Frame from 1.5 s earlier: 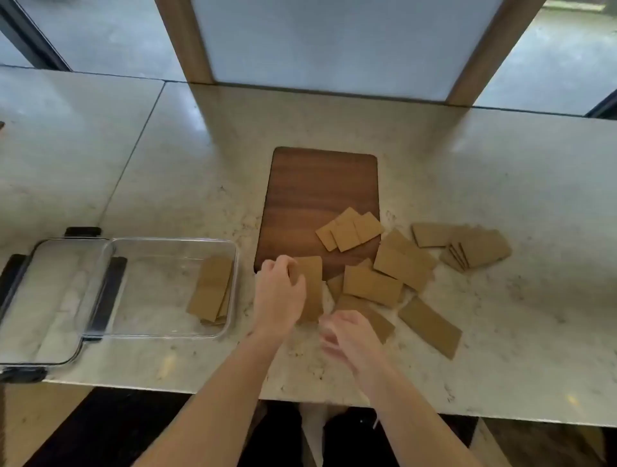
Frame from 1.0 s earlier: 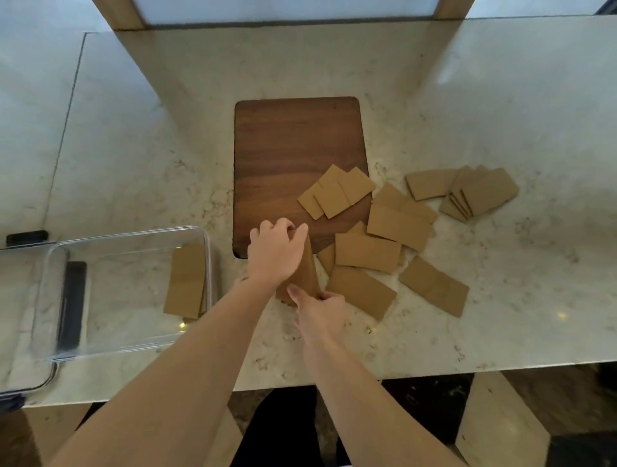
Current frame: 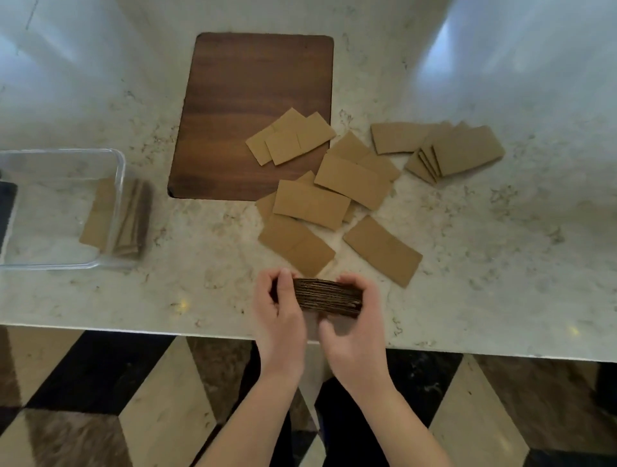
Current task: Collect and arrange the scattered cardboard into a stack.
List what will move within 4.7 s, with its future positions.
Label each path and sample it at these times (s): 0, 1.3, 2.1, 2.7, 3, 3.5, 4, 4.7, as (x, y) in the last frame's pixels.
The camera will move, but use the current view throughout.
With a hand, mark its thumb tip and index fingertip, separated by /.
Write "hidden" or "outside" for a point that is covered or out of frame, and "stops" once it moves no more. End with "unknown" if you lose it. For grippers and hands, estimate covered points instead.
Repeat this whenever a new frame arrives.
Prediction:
thick stack of cardboard sleeves: (320, 297) (314, 310) (317, 306) (315, 309) (317, 310) (316, 308) (308, 314) (314, 303)
brown cardboard sleeve: (383, 250) (383, 250) (383, 253) (298, 254) (305, 228) (299, 223) hidden hidden
brown cardboard sleeve: (297, 245) (297, 245) (297, 245) (276, 241) (283, 219) hidden hidden hidden
brown cardboard sleeve: (311, 204) (311, 204) (311, 204) (311, 204) (311, 204) (299, 205) hidden hidden
brown cardboard sleeve: (275, 200) (275, 200) (275, 200) (275, 200) (275, 200) (272, 214) hidden hidden
left hand: (281, 273)/(295, 280) (286, 281)/(295, 281) (286, 279)/(301, 282) (288, 281)/(300, 285) (287, 281)/(299, 284) (288, 281)/(299, 285) (290, 288)/(276, 255) (278, 274)/(289, 271)
right hand: (320, 311)/(337, 277) (353, 290)/(339, 293) (361, 263)/(394, 241) (290, 263)/(310, 232) (306, 241)/(322, 234) (296, 239)/(296, 200) (295, 281)/(300, 276) (336, 296)/(342, 263)

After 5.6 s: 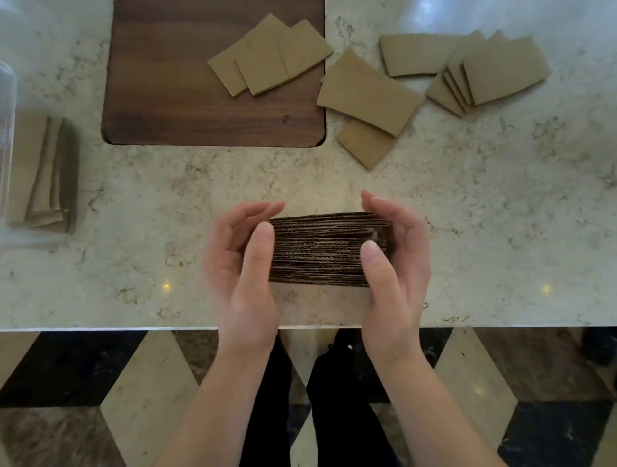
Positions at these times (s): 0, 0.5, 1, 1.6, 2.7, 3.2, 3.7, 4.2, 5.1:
thick stack of cardboard sleeves: (320, 250) (318, 249) (324, 253) (325, 256) (313, 259) (319, 246) (318, 238) (324, 231) (329, 231)
three overlapping cardboard sleeves: (370, 104) (370, 104) (366, 102) (409, 182) (314, 225) hidden hidden hidden hidden
fanned bunch of cardboard sleeves: (492, 72) (492, 72) (492, 72) (492, 72) (492, 72) (492, 72) (492, 72) (492, 72) (484, 62)
left hand: (259, 223)/(267, 206) (284, 213)/(293, 221) (284, 217)/(305, 223) (283, 217)/(304, 222) (280, 226)/(297, 220) (269, 214)/(289, 214) (262, 228)/(277, 212) (281, 198)/(302, 203) (281, 194)/(304, 204)
right hand: (366, 241)/(368, 207) (358, 210)/(346, 205) (351, 96)/(371, 46) (383, 209)/(398, 158) (295, 232)/(307, 223) (347, 229)/(342, 202) (356, 219)/(347, 193) (354, 191)/(345, 202) (476, 92)/(491, 42)

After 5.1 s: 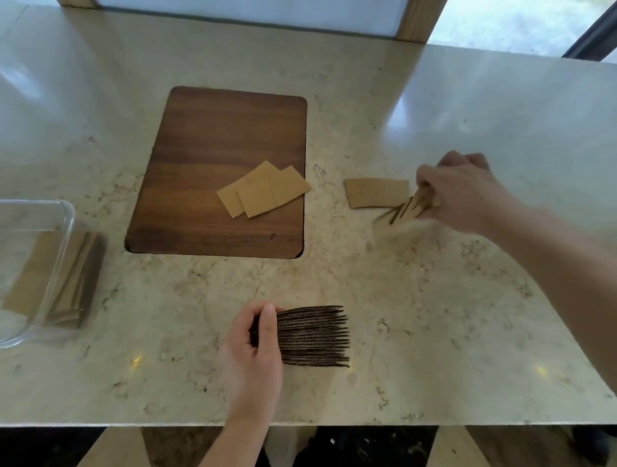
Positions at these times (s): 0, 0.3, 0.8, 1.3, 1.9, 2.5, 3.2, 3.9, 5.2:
thick stack of cardboard sleeves: (301, 336) (300, 339) (300, 347) (299, 336) (302, 321) (293, 330) (279, 327) (276, 320) (276, 328)
fanned bunch of cardboard sleeves: (416, 205) (288, 289) (293, 302) hidden hidden hidden hidden hidden hidden
pair of cardboard sleeves: (263, 190) (263, 190) (263, 190) (263, 190) (263, 190) (263, 190) (263, 190) (252, 196) (244, 279)
left hand: (264, 306)/(282, 311) (268, 311)/(261, 290) (267, 316)/(268, 289) (275, 307)/(273, 307) (267, 306)/(274, 292) (251, 297)/(265, 295) (244, 300)/(251, 291) (250, 285)/(258, 288) (248, 291)/(213, 262)
right hand: (415, 222)/(420, 192) (321, 294)/(298, 283) (311, 277)/(324, 267) (314, 298)/(308, 280) (344, 304)/(333, 282) (329, 300)/(315, 298) (289, 355)/(300, 291) (271, 206)/(227, 168) (260, 279)/(253, 277)

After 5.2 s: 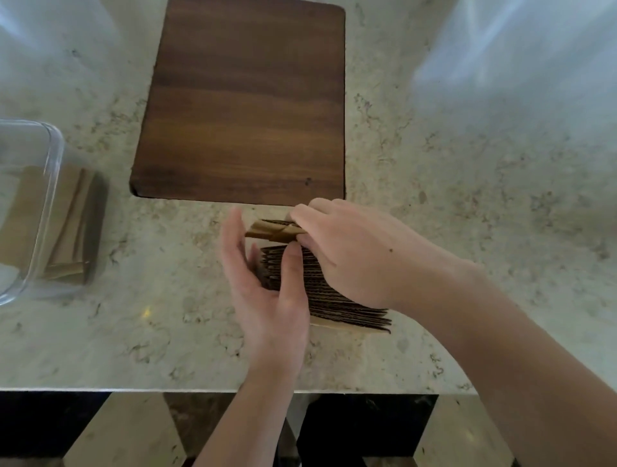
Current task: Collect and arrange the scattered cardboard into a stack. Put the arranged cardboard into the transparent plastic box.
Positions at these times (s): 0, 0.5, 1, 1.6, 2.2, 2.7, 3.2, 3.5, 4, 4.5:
thick stack of cardboard sleeves: (323, 289) (327, 276) (320, 282) (323, 281) (324, 273) (325, 274) (329, 292) (326, 287) (316, 278) outside
left hand: (288, 244)/(244, 208) (285, 243)/(274, 212) (282, 270)/(273, 232) (283, 270)/(271, 226) (282, 261)/(277, 228) (285, 258)/(298, 232) (317, 333)/(307, 253) (322, 344)/(301, 239) (322, 334)/(298, 255) outside
right hand: (302, 230)/(292, 228) (374, 254)/(364, 220) (370, 275)/(372, 232) (375, 276)/(381, 229) (376, 251)/(376, 216) (351, 257)/(357, 236) (344, 324)/(355, 250) (340, 338)/(353, 236) (325, 329)/(330, 239) outside

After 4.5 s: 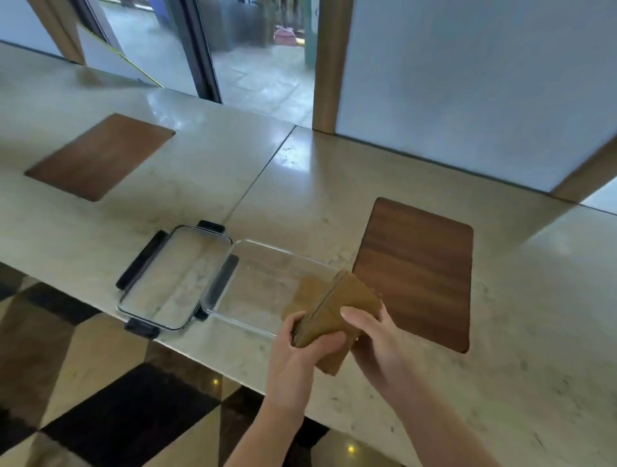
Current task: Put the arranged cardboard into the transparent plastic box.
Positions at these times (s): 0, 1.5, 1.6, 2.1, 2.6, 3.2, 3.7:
thick stack of cardboard sleeves: (335, 320) (252, 278) (248, 276) (247, 279) (247, 277) (244, 274) (237, 280)
left hand: (348, 346)/(328, 318) (241, 286)/(229, 254) (238, 286)/(226, 253) (245, 280)/(234, 249) (253, 291)/(233, 250) (252, 287)/(231, 247) (299, 297)/(294, 288)
right hand: (331, 320)/(336, 295) (233, 267)/(266, 248) (233, 267)/(258, 250) (250, 268)/(256, 253) (252, 269)/(261, 267) (254, 267)/(263, 271) (320, 314)/(322, 301)

